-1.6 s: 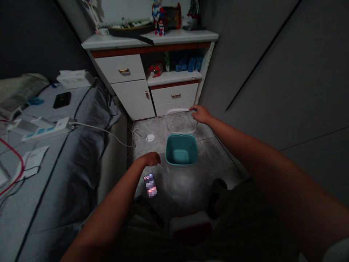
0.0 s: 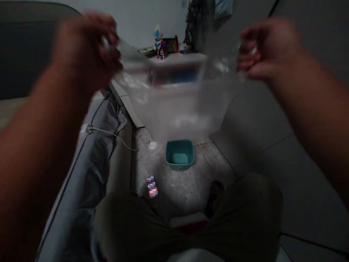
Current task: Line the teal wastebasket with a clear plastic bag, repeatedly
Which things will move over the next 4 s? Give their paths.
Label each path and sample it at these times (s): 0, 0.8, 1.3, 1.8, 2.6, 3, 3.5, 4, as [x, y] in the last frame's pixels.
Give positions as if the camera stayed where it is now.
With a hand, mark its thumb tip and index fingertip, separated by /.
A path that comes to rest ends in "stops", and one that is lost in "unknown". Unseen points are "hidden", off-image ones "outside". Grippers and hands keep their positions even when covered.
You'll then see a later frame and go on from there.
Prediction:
clear plastic bag: [181, 95] [182, 153] [179, 171] [184, 195] [182, 189] [183, 186] [179, 181] [181, 182]
white hinged wastebasket rim: hidden hidden [179, 152] [179, 152] [180, 152] [177, 140] [179, 127] [180, 126]
right hand: [246, 56]/[228, 71] [207, 130]/[209, 128] [220, 168]/[218, 170] [202, 168]/[206, 169] [187, 168]/[185, 166] [188, 141]/[185, 142] [185, 118]/[185, 117] [197, 153]/[199, 156]

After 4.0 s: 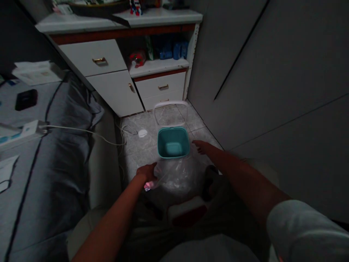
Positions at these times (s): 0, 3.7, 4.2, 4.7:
clear plastic bag: [177, 175] [172, 137] [172, 142] [172, 143]
left hand: [156, 180]/[157, 163] [155, 148]/[151, 123] [156, 150]/[155, 131] [150, 152]/[152, 138]

